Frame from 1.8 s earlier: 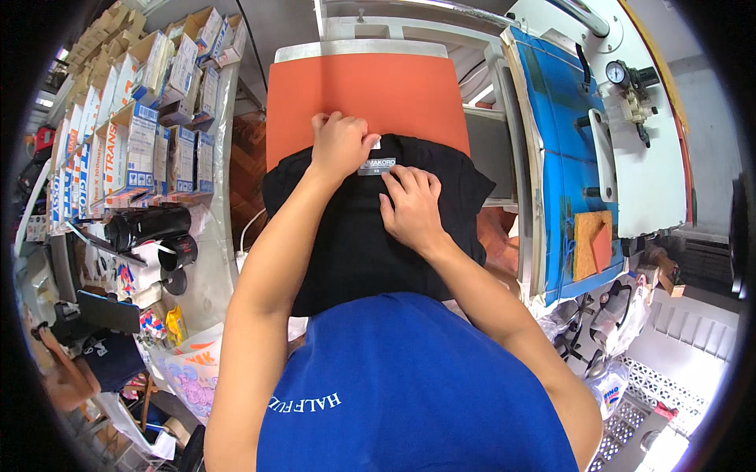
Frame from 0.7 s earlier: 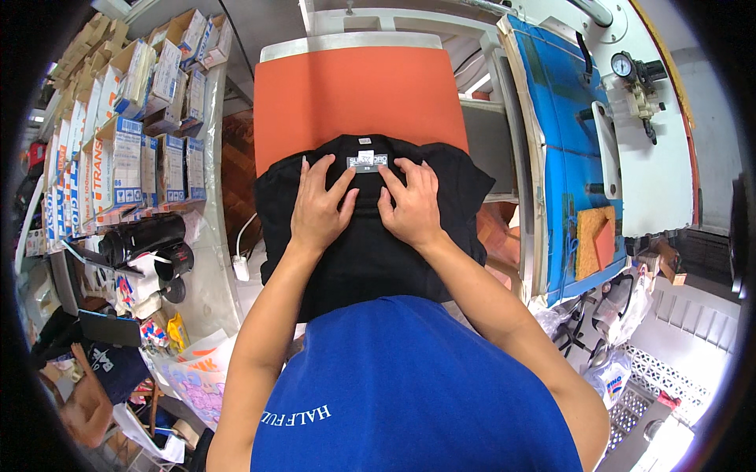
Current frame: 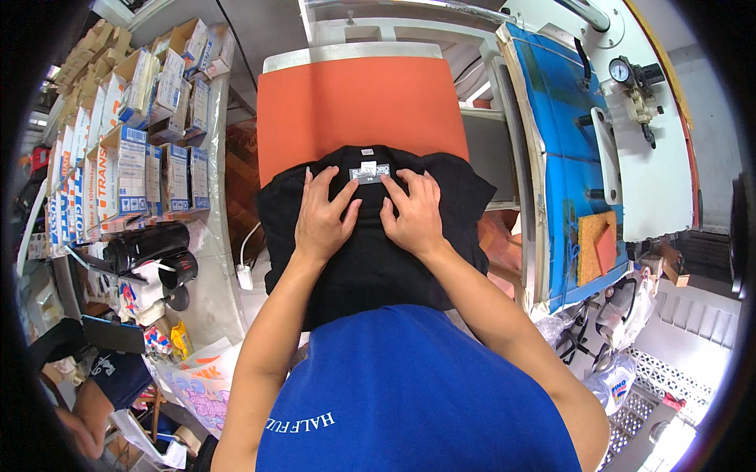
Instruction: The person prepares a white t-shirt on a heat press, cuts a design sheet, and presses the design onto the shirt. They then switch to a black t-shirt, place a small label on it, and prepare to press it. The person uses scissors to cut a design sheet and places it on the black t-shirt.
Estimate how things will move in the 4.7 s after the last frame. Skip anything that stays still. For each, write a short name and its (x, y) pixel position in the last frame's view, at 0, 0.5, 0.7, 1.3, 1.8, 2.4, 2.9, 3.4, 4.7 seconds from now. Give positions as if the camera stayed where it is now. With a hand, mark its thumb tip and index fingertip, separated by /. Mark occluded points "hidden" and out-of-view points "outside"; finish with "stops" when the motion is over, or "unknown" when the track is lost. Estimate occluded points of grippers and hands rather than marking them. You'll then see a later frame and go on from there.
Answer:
black t-shirt: (372, 242) (372, 242) (372, 242) (372, 242) (375, 243) (365, 306) stops
heat press head with blue platen: (606, 159) (606, 159) (606, 159) (606, 159) (606, 159) (600, 146) (545, 155) (429, 170) (371, 189)

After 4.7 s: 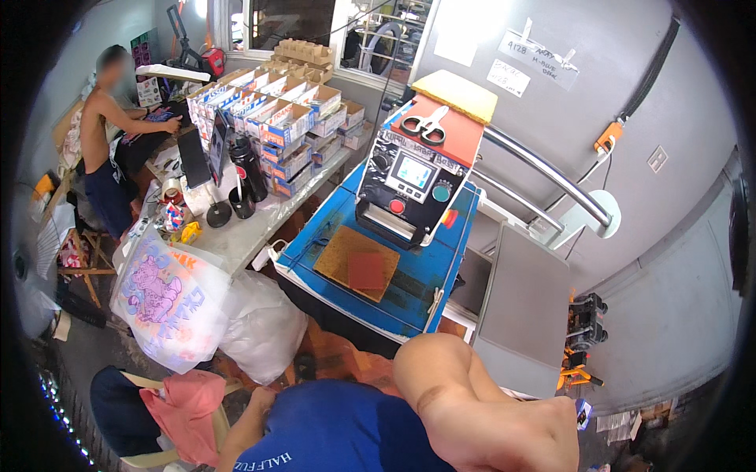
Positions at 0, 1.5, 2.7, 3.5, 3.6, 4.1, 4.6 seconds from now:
heat press head with blue platen: (402, 206) (402, 206) (402, 206) (401, 194) (401, 195) (392, 192) (388, 194)
left hand: (277, 393)/(276, 394) (280, 394)/(279, 397) (252, 392)/(250, 391) (269, 394)/(266, 395) (269, 406)/(267, 407) (273, 415)/(271, 415) (278, 416)/(277, 416)
right hand: outside (518, 466)/(466, 452) (318, 379)/(323, 378) (363, 224)/(376, 203) (366, 220)/(383, 208) (359, 223)/(380, 215) (357, 225)/(377, 213)

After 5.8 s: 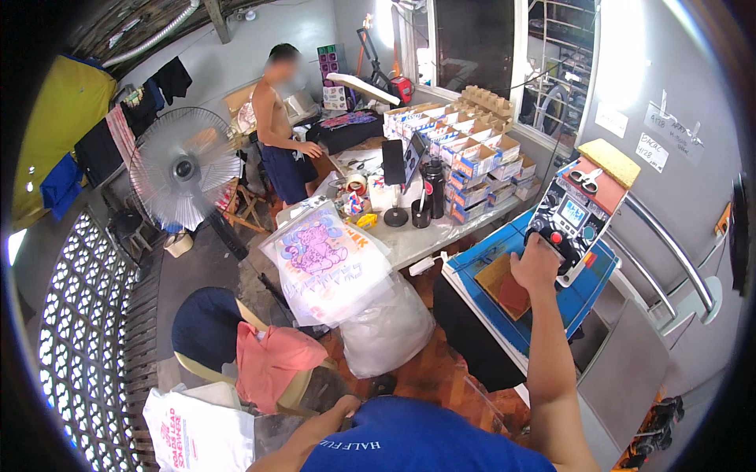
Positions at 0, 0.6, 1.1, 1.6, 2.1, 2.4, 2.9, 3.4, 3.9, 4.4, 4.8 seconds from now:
heat press head with blue platen: (546, 230) (544, 234) (552, 240) (590, 277) (627, 298) (643, 318) (658, 333) (669, 333) (665, 315) (649, 249) (649, 249)
small red square pad: (514, 294) (514, 294) (514, 294) (514, 294) (514, 294) (514, 294) (514, 294) (632, 367) (635, 375) stops
left hand: (353, 412)/(352, 410) (349, 417)/(354, 414) (355, 415)/(353, 415) (358, 398)/(355, 402) (396, 314)/(392, 317) (517, 256)/(521, 254) (542, 266)/(542, 263) (624, 351)/(626, 356) (515, 274)/(515, 275) (485, 288)/(488, 286) (520, 264)/(523, 262)
right hand: (516, 254)/(534, 240) (516, 256)/(533, 240) (518, 259)/(535, 246) (561, 301)/(578, 293) (614, 355)/(630, 354) (628, 393)/(645, 390) (632, 414)/(652, 408) (635, 418)/(654, 408) (635, 420)/(652, 414) (482, 341)/(483, 347) (536, 317)/(536, 319)

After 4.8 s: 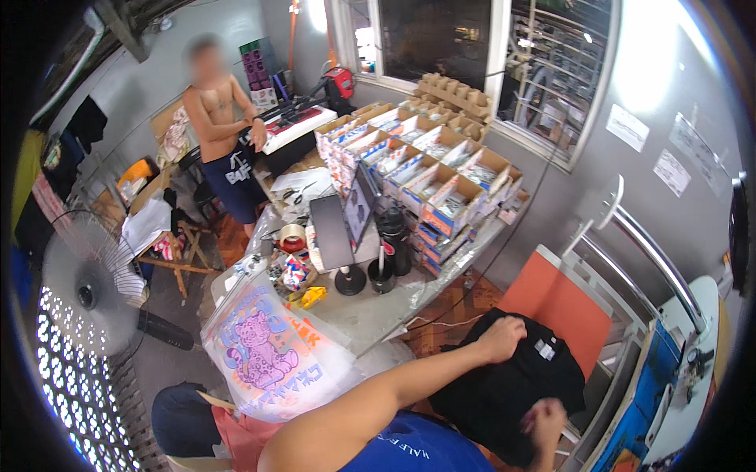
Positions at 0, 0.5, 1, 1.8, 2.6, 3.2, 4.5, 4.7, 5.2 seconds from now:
black t-shirt: (508, 387) (502, 387) (515, 396) (517, 408) (509, 409) (517, 407) (518, 358) (517, 361) (507, 359)
left hand: (517, 342)/(521, 338) (521, 333)/(517, 321) (508, 336)/(499, 329) (482, 333)/(455, 317) (445, 304)/(437, 301) (462, 288)/(451, 283) (541, 252)/(546, 244) (559, 287)/(564, 276) (515, 249)/(512, 262)
right hand: (537, 409)/(536, 410) (588, 387)/(591, 383) (621, 409)/(619, 418) (602, 442)/(608, 449) (614, 453)/(609, 462) (627, 447)/(621, 455) (601, 312)/(614, 310) (572, 307)/(584, 298) (604, 338)/(599, 347)

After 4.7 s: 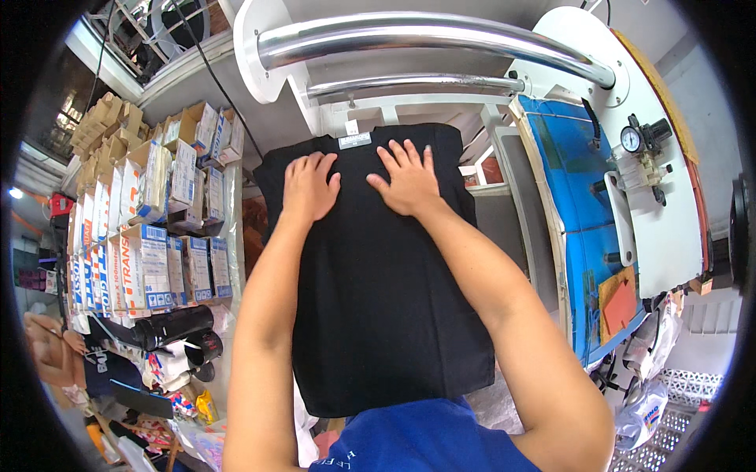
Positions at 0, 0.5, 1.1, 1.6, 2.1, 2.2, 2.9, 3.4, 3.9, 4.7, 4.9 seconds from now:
black t-shirt: (380, 271) (376, 269) (376, 264) (374, 263) (377, 264) (375, 264) (377, 277) (380, 287) stops
left hand: (336, 173)/(332, 153) (257, 183)/(272, 192) (255, 176)/(264, 188) (254, 171)/(255, 182) (259, 179)/(260, 188) (256, 181)/(257, 192) (291, 360)/(295, 360) (287, 364)/(292, 364) (278, 360)/(287, 364) (288, 363)/(293, 362) (289, 366)/(291, 364)
right hand: (374, 177)/(384, 148) (457, 158)/(462, 166) (460, 144)/(449, 154) (468, 141)/(469, 154) (460, 143)/(459, 154) (464, 142)/(465, 151) (483, 324)/(489, 325) (488, 319)/(488, 325) (490, 325)/(497, 318) (491, 322)/(494, 325) (497, 314)/(498, 317)

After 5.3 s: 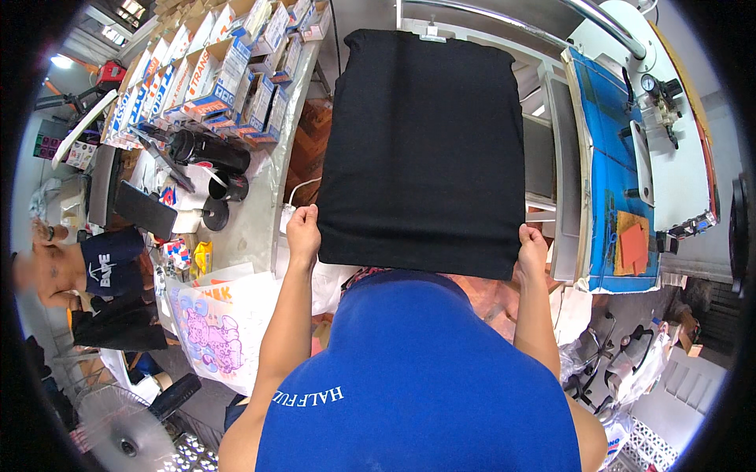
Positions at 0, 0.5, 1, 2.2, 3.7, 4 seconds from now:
black t-shirt: (423, 151) (432, 157) (426, 151) (426, 134) (429, 126) (429, 133)
left hand: (314, 205)/(321, 213) (316, 207)/(317, 213) (319, 219)/(327, 224) (331, 40)/(331, 52) (424, 54)/(421, 45) (346, 37)/(344, 41)
right hand: (523, 224)/(516, 230) (520, 225)/(516, 234) (511, 232)/(507, 247) (524, 71)/(518, 79) (439, 59)/(451, 54) (509, 71)/(512, 82)

